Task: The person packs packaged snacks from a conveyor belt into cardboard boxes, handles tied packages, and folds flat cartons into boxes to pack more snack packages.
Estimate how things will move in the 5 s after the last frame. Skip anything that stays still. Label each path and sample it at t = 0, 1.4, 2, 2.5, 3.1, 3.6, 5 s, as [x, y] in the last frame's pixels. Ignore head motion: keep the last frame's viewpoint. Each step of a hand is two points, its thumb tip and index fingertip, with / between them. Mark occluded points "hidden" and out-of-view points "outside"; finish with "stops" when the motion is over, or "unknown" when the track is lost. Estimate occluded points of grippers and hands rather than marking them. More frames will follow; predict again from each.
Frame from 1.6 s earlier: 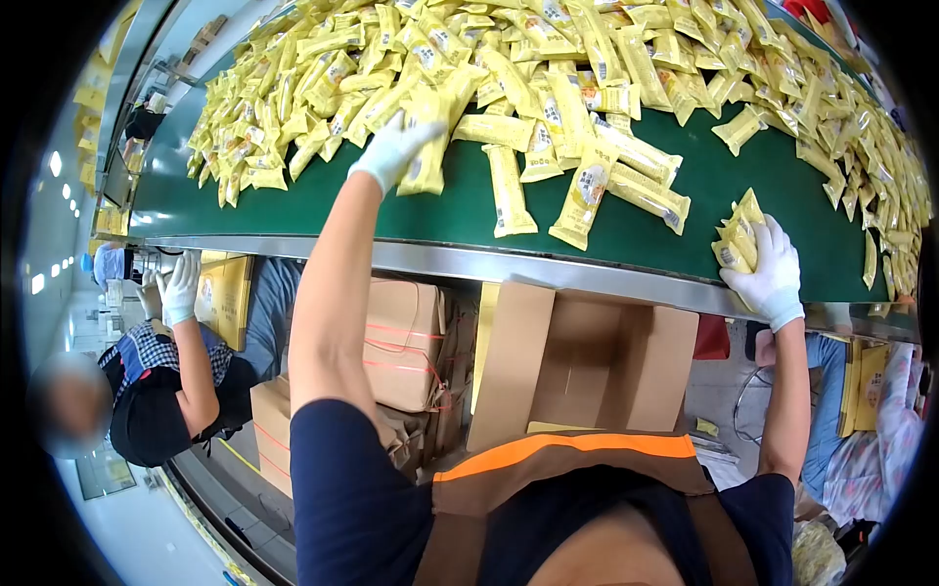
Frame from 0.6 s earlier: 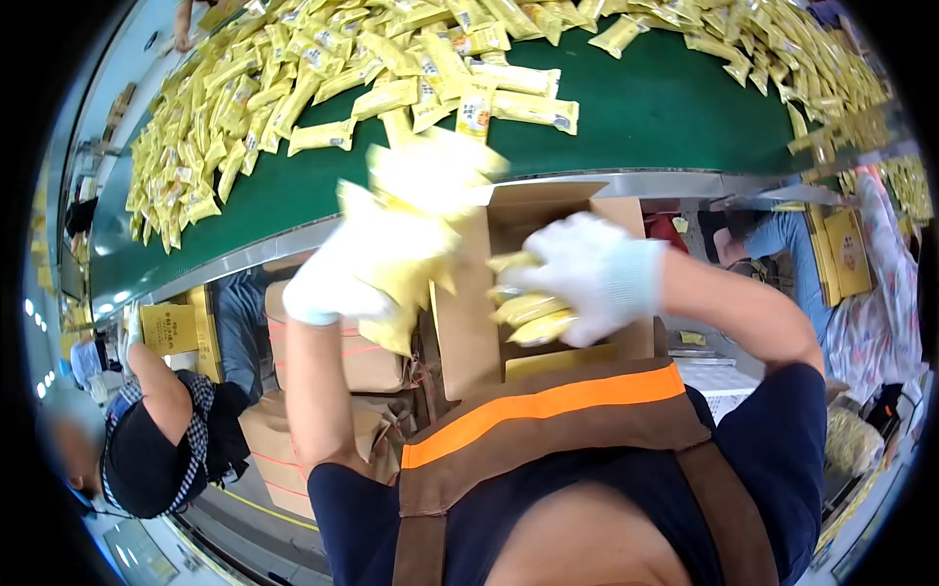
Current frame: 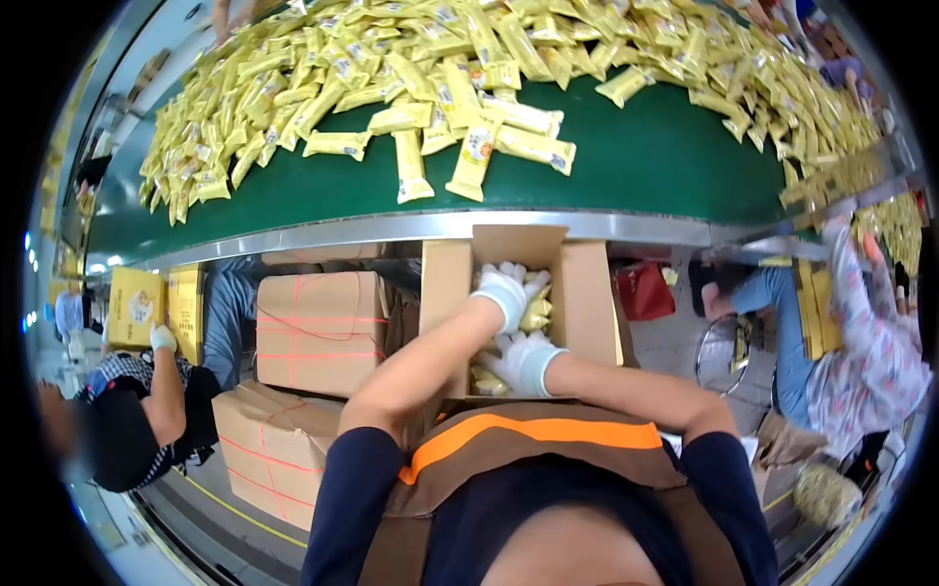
bunch of yellow snack packets: [531, 305] [544, 277] stops
bunch of yellow snack packets: [493, 375] [531, 346] stops
bunch of yellow snack packets: hidden [445, 151] [441, 134] [421, 141] [404, 124] [430, 134] [467, 132]
bunch of yellow snack packets: hidden hidden [669, 140] [643, 180] [659, 133] [643, 187] [668, 171]
left hand: [513, 331]/[543, 272] [470, 170]/[445, 125] [467, 148]/[455, 107] [429, 167]/[425, 137] [430, 118]/[416, 111] [445, 153]/[427, 123] [475, 156]/[477, 98]
right hand: [503, 387]/[483, 355] [597, 100]/[590, 90] [665, 164]/[681, 157] [647, 199]/[666, 180] [661, 117]/[660, 118] [652, 217]/[656, 172] [671, 203]/[678, 144]

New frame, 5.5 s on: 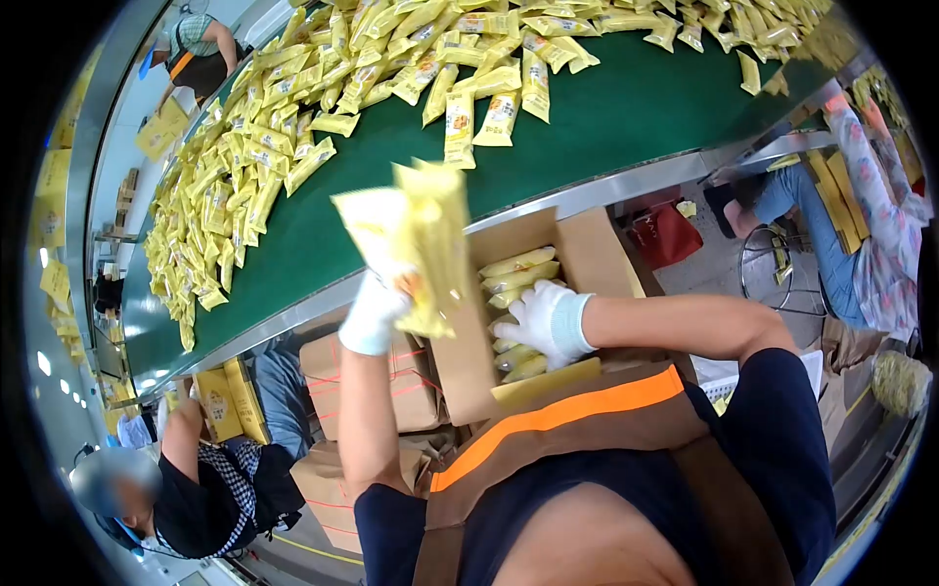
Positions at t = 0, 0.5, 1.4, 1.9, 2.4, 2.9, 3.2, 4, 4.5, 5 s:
bunch of yellow snack packets: [414, 242] [538, 278] [570, 300] [545, 276] [545, 276] [545, 276] [545, 276] hidden hidden hidden
bunch of yellow snack packets: [516, 349] [543, 372] [564, 337] [564, 337] [564, 337] [564, 337] hidden hidden hidden hidden
bunch of yellow snack packets: hidden hidden hidden [436, 154] [429, 159] [420, 169] [551, 221] [541, 293] hidden hidden
bunch of yellow snack packets: hidden hidden hidden [519, 130] [599, 95] [552, 118] [554, 352] [549, 334] hidden hidden
flat yellow carton: hidden hidden hidden hidden hidden hidden hidden [639, 311] [564, 279] [551, 278]
left hand: [422, 269]/[425, 220] [529, 326]/[538, 255] [550, 280]/[572, 250] [468, 187]/[481, 152] [417, 183]/[401, 155] [429, 191]/[402, 161] [515, 266]/[523, 205] [508, 308]/[500, 273] [525, 320]/[513, 294] [520, 306]/[508, 279]
right hand: [553, 366]/[505, 329] [564, 373]/[523, 348] [553, 243]/[538, 238] [539, 135]/[524, 119] [620, 118]/[609, 83] [572, 156]/[553, 111] [582, 346]/[547, 316] [605, 300]/[594, 291] unknown

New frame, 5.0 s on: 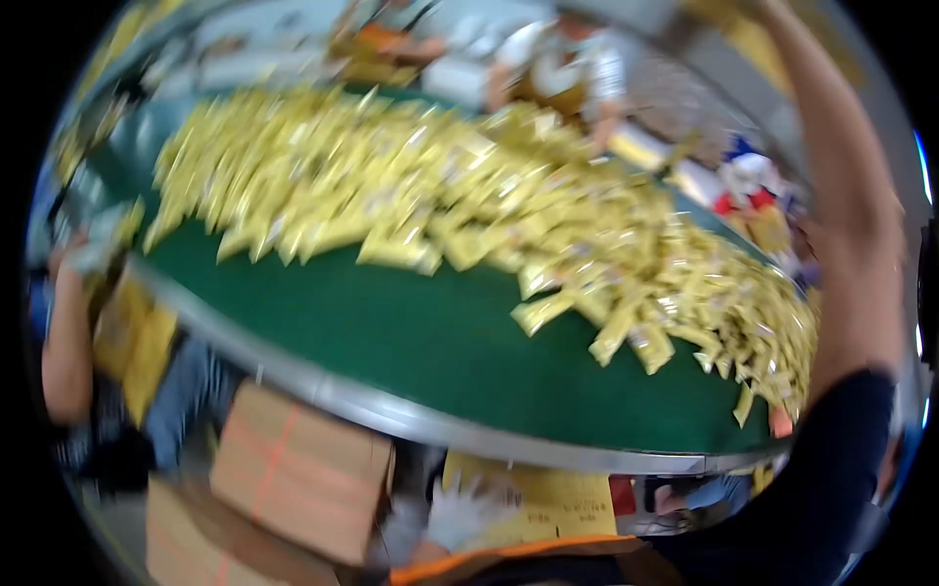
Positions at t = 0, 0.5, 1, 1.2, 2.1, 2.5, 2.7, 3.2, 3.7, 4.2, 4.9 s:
flat yellow carton: [531, 501] [514, 504] [491, 571] [495, 579] [626, 466] stops
brown paper-wrapped carton bundle: [205, 542] [205, 542] [205, 542] [205, 542] [205, 542] [205, 542] outside outside [292, 527] [303, 515] [295, 520]
left hand: [502, 514]/[500, 486] [485, 522]/[466, 491] outside/[394, 572] outside/[389, 584] outside/[376, 569] outside outside outside outside [297, 585]/[263, 566] [272, 566]/[241, 538]
right hand: outside [577, 525]/[568, 501] [587, 555]/[572, 540] [592, 569]/[577, 550] [719, 489]/[720, 481] outside outside outside [387, 527]/[354, 526] [461, 555]/[450, 531] [287, 579]/[256, 549]

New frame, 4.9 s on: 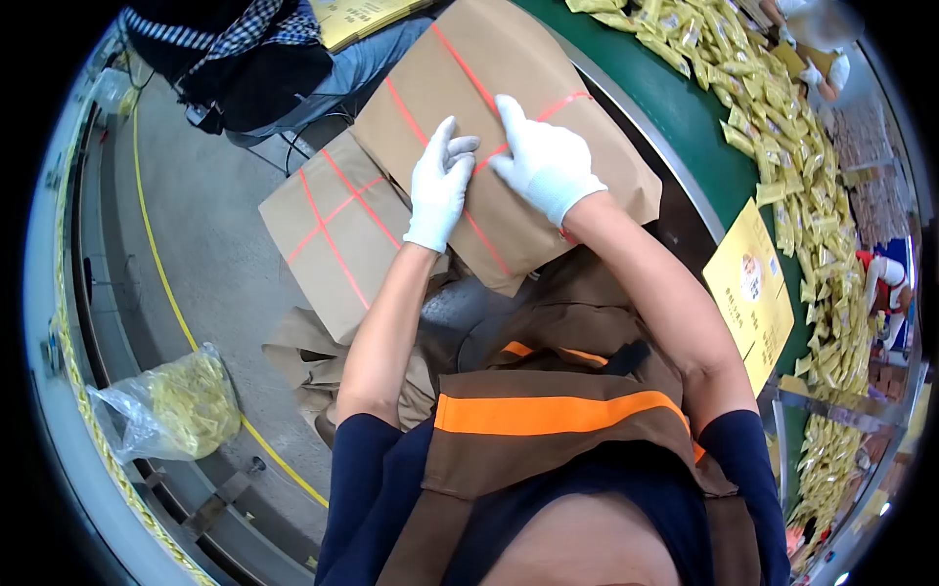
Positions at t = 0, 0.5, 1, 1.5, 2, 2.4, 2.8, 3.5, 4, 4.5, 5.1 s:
red plastic strap: [477, 88] [480, 109] [472, 127] [478, 105] [470, 109] [471, 109] [474, 107] [435, 100] [417, 122] stops
red plastic strap: [414, 129] [414, 129] [414, 129] [414, 129] [414, 129] [414, 129] [414, 129] [414, 129] [449, 178] [463, 184] [464, 170]
left hand: [468, 157]/[451, 122] [481, 126]/[468, 84] [459, 131]/[440, 106] [476, 121]/[455, 86] [470, 119]/[465, 78] [470, 119]/[474, 83] [468, 115]/[479, 78] [427, 163]/[402, 149] [442, 161]/[413, 130] [443, 153]/[409, 136] [427, 135]/[428, 134]
right hand: [503, 157]/[502, 111] [495, 123]/[483, 113] [476, 148]/[488, 117] [494, 147]/[492, 109] [487, 128]/[482, 121] [497, 123]/[496, 128] [501, 121]/[494, 122] [462, 214]/[470, 192] [461, 237]/[447, 226] [477, 244]/[460, 235] [482, 236]/[463, 226]

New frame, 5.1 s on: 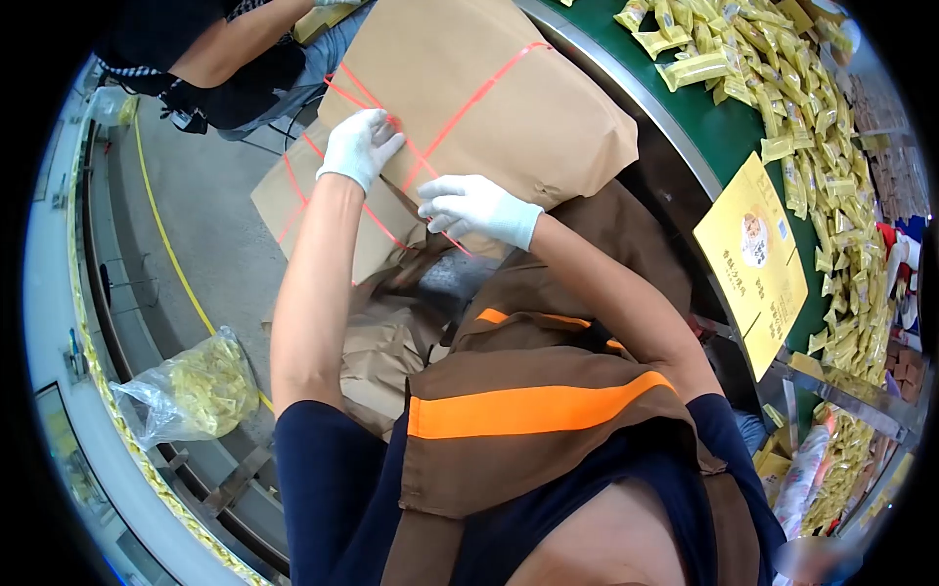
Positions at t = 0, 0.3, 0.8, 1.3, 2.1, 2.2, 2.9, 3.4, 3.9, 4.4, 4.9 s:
brown paper-wrapped carton bundle: [477, 114] [479, 107] [477, 103] [477, 103] [453, 106] [456, 104] [468, 103] [468, 103] [468, 103] [468, 103] [483, 102]
red plastic strap: [370, 100] [377, 90] [372, 96] [346, 94] hidden hidden hidden hidden hidden hidden hidden
red plastic strap: [406, 141] [412, 125] [404, 126] [395, 120] [428, 125] [473, 224] [473, 224] [473, 224] hidden hidden hidden
red plastic strap: [472, 103] [472, 103] [472, 103] [472, 103] [472, 103] [456, 107] [459, 94] [473, 88] [474, 94] [476, 99] [582, 19]
left hand: [378, 110]/[382, 109] [399, 107]/[397, 102] [399, 114]/[399, 106] [404, 119]/[408, 109] [420, 139]/[411, 113] [429, 142]/[416, 115] [472, 101]/[471, 99] [471, 96]/[479, 94] [466, 106]/[472, 90] [467, 108]/[452, 74] [465, 119]/[461, 83]
right hand: [432, 204]/[419, 195] [436, 201]/[422, 194] [439, 167]/[427, 154] [394, 109]/[394, 104] [434, 65]/[430, 57] [485, 86]/[478, 79] [473, 92]/[474, 89] [489, 87]/[489, 80] [487, 58]/[498, 60] [476, 89]/[488, 85] [608, 2]/[605, 5]

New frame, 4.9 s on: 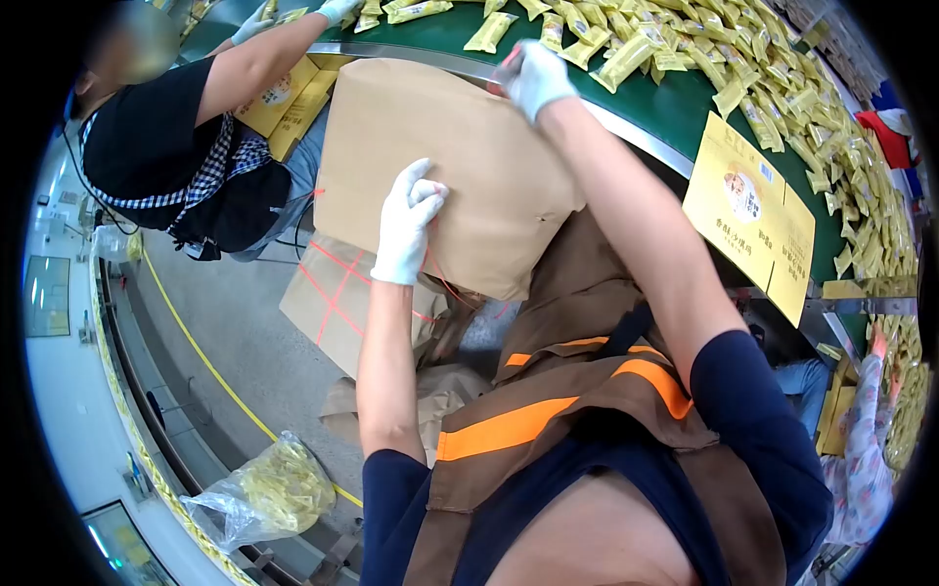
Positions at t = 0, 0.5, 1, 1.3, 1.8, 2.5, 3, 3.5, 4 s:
brown paper-wrapped carton bundle: [448, 176] [436, 182] [399, 200] [390, 304] [351, 313] [338, 372] [351, 379] stops
stack of flat yellow cartons: hidden hidden hidden [417, 242] [340, 270] [339, 320] [364, 302] [354, 307] [651, 156]
red plastic strap: [506, 62] [464, 98] [464, 98] hidden hidden hidden hidden hidden hidden
left hand: [437, 197]/[423, 165] [438, 248]/[393, 236] [406, 275]/[384, 269] [421, 322]/[416, 314] [421, 378]/[427, 367] [469, 385]/[477, 371] [328, 352]/[318, 343] [319, 364]/[336, 346] [510, 248]/[497, 214]
right hand: [517, 39]/[515, 44] [511, 112]/[517, 125] [483, 201]/[483, 168] [462, 263]/[445, 234] [395, 368]/[365, 319] [425, 316]/[416, 301] [384, 255]/[396, 261] [355, 289]/[358, 272] [760, 176]/[732, 122]

